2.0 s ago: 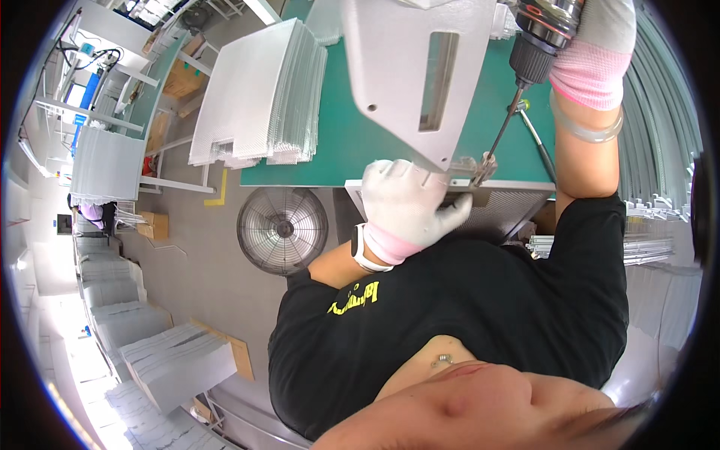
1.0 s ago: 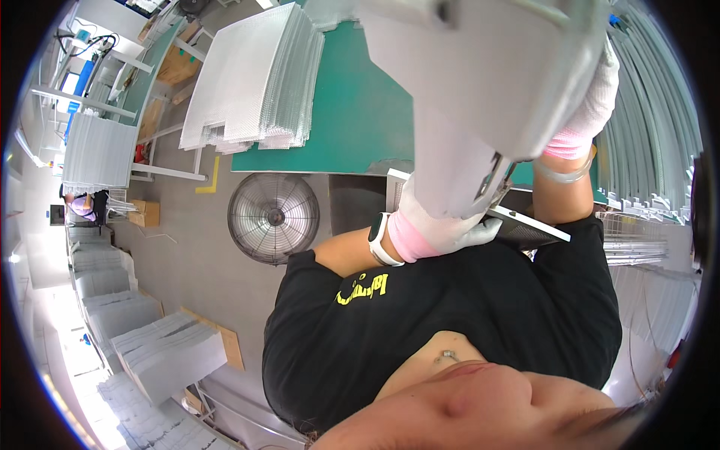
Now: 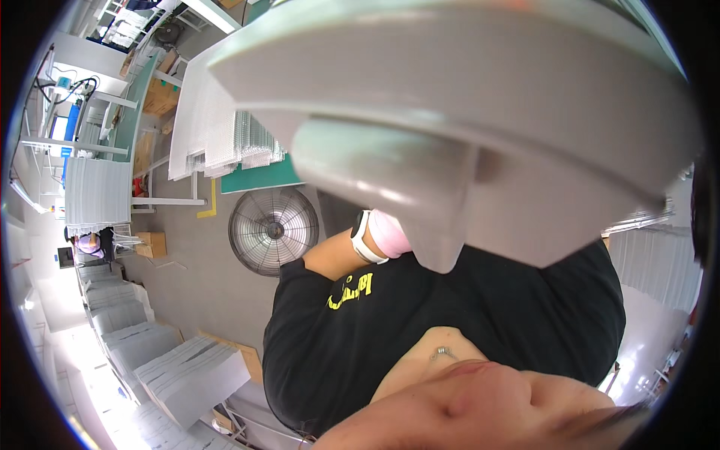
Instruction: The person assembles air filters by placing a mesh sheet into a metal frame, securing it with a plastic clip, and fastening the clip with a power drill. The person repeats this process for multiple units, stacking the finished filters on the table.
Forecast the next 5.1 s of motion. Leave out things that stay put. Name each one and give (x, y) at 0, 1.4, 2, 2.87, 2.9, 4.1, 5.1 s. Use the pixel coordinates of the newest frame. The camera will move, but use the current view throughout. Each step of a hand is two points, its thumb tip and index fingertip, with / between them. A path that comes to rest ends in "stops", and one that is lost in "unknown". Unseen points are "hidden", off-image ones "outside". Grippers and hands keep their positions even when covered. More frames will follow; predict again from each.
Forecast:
framed mesh air filter: hidden (533, 173) (550, 274) (561, 262) (561, 262) hidden hidden
fine notched mesh sheet: (205, 121) (205, 121) (212, 94) (258, 103) (295, 100) (356, 92) hidden
notched mesh sheet: hidden (321, 3) (321, 3) (321, 3) (320, 2) outside (350, 90)
left hand: (450, 211)/(456, 185) (450, 172)/(449, 135) (237, 130)/(214, 122) (240, 200)/(204, 171) (280, 202)/(244, 169) (366, 118)/(338, 96) (350, 142)/(313, 123)
right hand: outside (599, 228)/(621, 194) (538, 314)/(534, 311) (513, 183)/(527, 163) (506, 170)/(520, 149) outside (421, 120)/(421, 91)

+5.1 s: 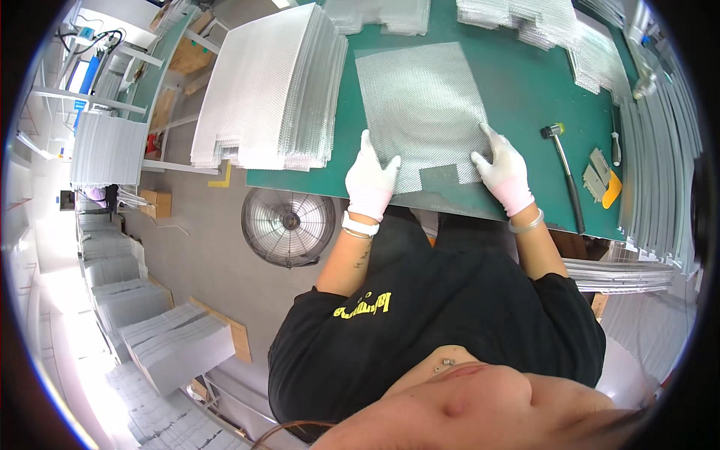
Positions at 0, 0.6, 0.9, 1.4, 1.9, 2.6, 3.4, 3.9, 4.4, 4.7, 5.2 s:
notched mesh sheet: (420, 112) (429, 113) (435, 115) (435, 115) (435, 115) (435, 115) (435, 115) (435, 115) (435, 115) hidden hidden
corrugated notched mesh sheet: (518, 11) (518, 11) (518, 11) (518, 11) outside outside outside outside (437, 20) (407, 107) (421, 111)
left hand: (399, 159)/(362, 130) (394, 159)/(368, 123) (399, 150)/(381, 113) (408, 162)/(382, 120) (401, 162)/(373, 122) (430, 150)/(416, 111) (453, 130)/(444, 96) (478, 17)/outside (355, 94)/(380, 74) (391, 165)/(344, 135) (398, 155)/(360, 125)
right hand: (477, 154)/(483, 124) (503, 102)/(510, 85) (553, 18)/(566, 21) (553, 18)/(557, 19) outside (568, 1)/outside outside outside (536, 95)/(537, 67) (487, 152)/(486, 127) (483, 152)/(485, 129)

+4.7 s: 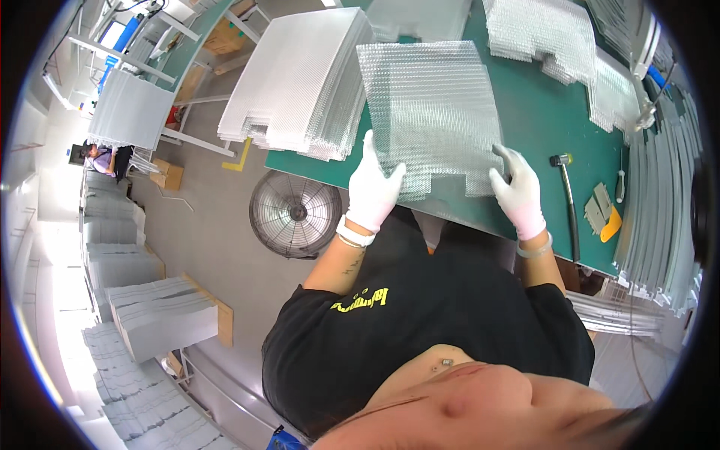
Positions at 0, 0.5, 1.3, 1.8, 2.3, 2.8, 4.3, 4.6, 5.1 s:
corrugated notched mesh sheet: (430, 116) (442, 123) (443, 123) (444, 124) (443, 123) (443, 117) (446, 126) (437, 120) (437, 120)
left hand: (406, 168)/(368, 133) (414, 161)/(383, 127) (414, 161)/(391, 130) (412, 161)/(405, 136) (413, 156)/(408, 128) (405, 144)/(398, 115) (407, 171)/(389, 140) (405, 164)/(386, 134) (393, 190)/(382, 159)
right hand: (497, 170)/(499, 147) (494, 171)/(499, 150) (493, 174)/(499, 153) (495, 175)/(499, 154) (499, 172)/(505, 150) (506, 162)/(512, 141) (498, 180)/(505, 157) (489, 142)/(493, 121) (441, 28)/(452, 16)

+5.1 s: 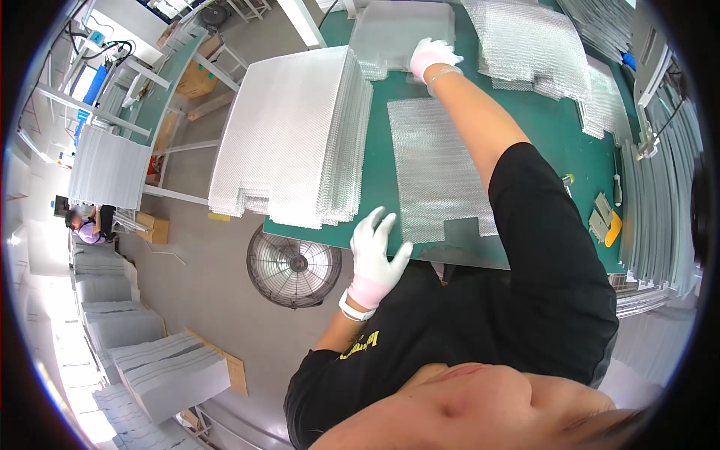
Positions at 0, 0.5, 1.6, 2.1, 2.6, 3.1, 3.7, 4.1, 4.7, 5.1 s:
notched mesh sheet: (402, 34) (398, 8) (460, 169) (457, 167) (463, 163) stops
coarse notched mesh sheet: (604, 99) (604, 99) (604, 99) (604, 99) (604, 99) (604, 92) (602, 95) (601, 92) (606, 81) (456, 144)
left hand: (407, 244)/(393, 214) (411, 247)/(400, 218) (416, 187)/(387, 153) (412, 186)/(385, 155) (411, 186)/(397, 155) (414, 214)/(390, 175) (416, 233)/(398, 194) (425, 234)/(409, 195) (473, 230)/(469, 194) (449, 219)/(443, 191)
right hand: (429, 56)/(438, 41) outside (500, 200)/(506, 177) (495, 205)/(503, 184) (588, 109)/(594, 110) (603, 88)/(618, 97) (581, 113)/(591, 116) (592, 97)/(608, 101) (611, 109)/(633, 102) (527, 234)/(560, 199)

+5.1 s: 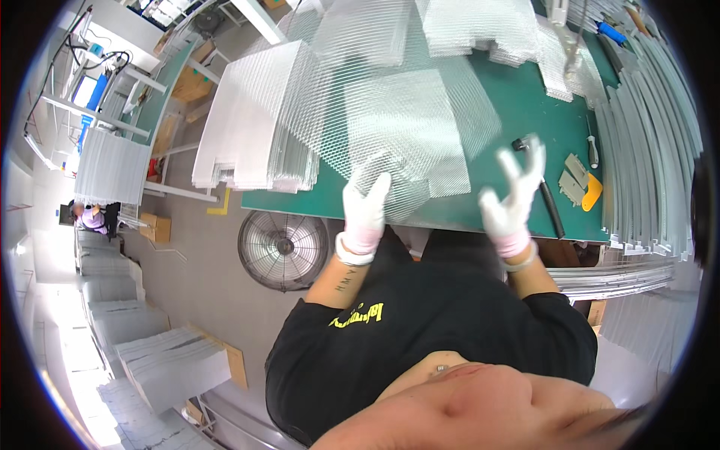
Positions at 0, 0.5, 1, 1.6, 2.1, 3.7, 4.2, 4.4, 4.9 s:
coarse notched mesh sheet: (382, 107) (385, 136) (401, 134) (403, 134) (405, 163) (411, 166) stops
gray plastic clip: (570, 188) (570, 188) (570, 188) hidden hidden (423, 239) (422, 239) (422, 243) (426, 237)
left hand: (387, 177)/(382, 154) (376, 182)/(344, 149) (387, 177)/(361, 146) (381, 174)/(367, 138) (339, 192)/(328, 179) (398, 231)/(405, 231) (412, 235)/(422, 241) (413, 236)/(422, 243) (413, 270)/(425, 270)
right hand: (474, 189)/(500, 148) (452, 164)/(456, 138) (456, 168)/(461, 145) (534, 156)/(536, 144) (584, 153)/(584, 133) (435, 235)/(430, 233) (439, 231)/(438, 236) (448, 227)/(445, 234) (441, 239)/(424, 244)

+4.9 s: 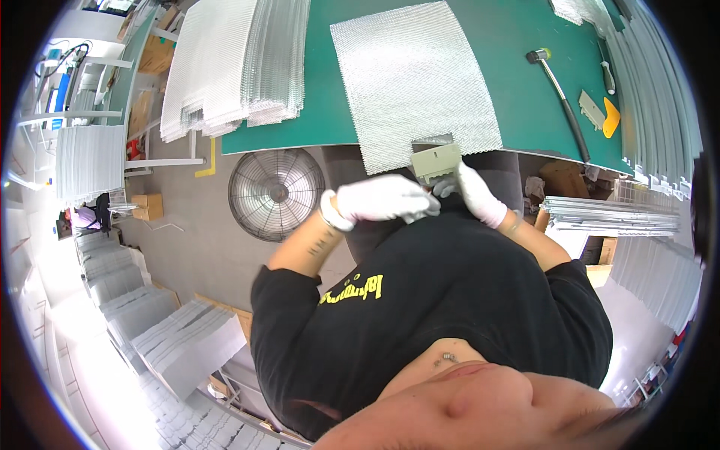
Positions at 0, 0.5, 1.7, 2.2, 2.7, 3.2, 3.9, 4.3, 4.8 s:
coarse notched mesh sheet: (414, 87) (421, 109) (427, 85) (404, 53) (404, 53) (404, 53) (411, 75) (397, 29) (392, 34)
gray plastic clip: (436, 161) (474, 174) (469, 150) (425, 103) (425, 103) (425, 103) (401, 139) (401, 79) (399, 79)
bendable metal frame strip: hidden hidden hidden (617, 213) (498, 165) (526, 252) (496, 217) stops
left hand: (429, 198)/(441, 198) (471, 153)/(476, 116) (466, 152)/(473, 115) (473, 186)/(488, 177) (297, 115)/(329, 103) (364, 176)/(383, 172) (452, 139)/(463, 133) (456, 69)/(464, 65) (461, 68)/(462, 61)
right hand: (454, 162)/(434, 170) (487, 154)/(474, 155) (480, 179)/(476, 172) (550, 210)/(547, 204) (528, 191)/(521, 172) (672, 135)/(662, 132) (494, 150)/(502, 116) (494, 136)/(487, 109) (488, 137)/(489, 108)

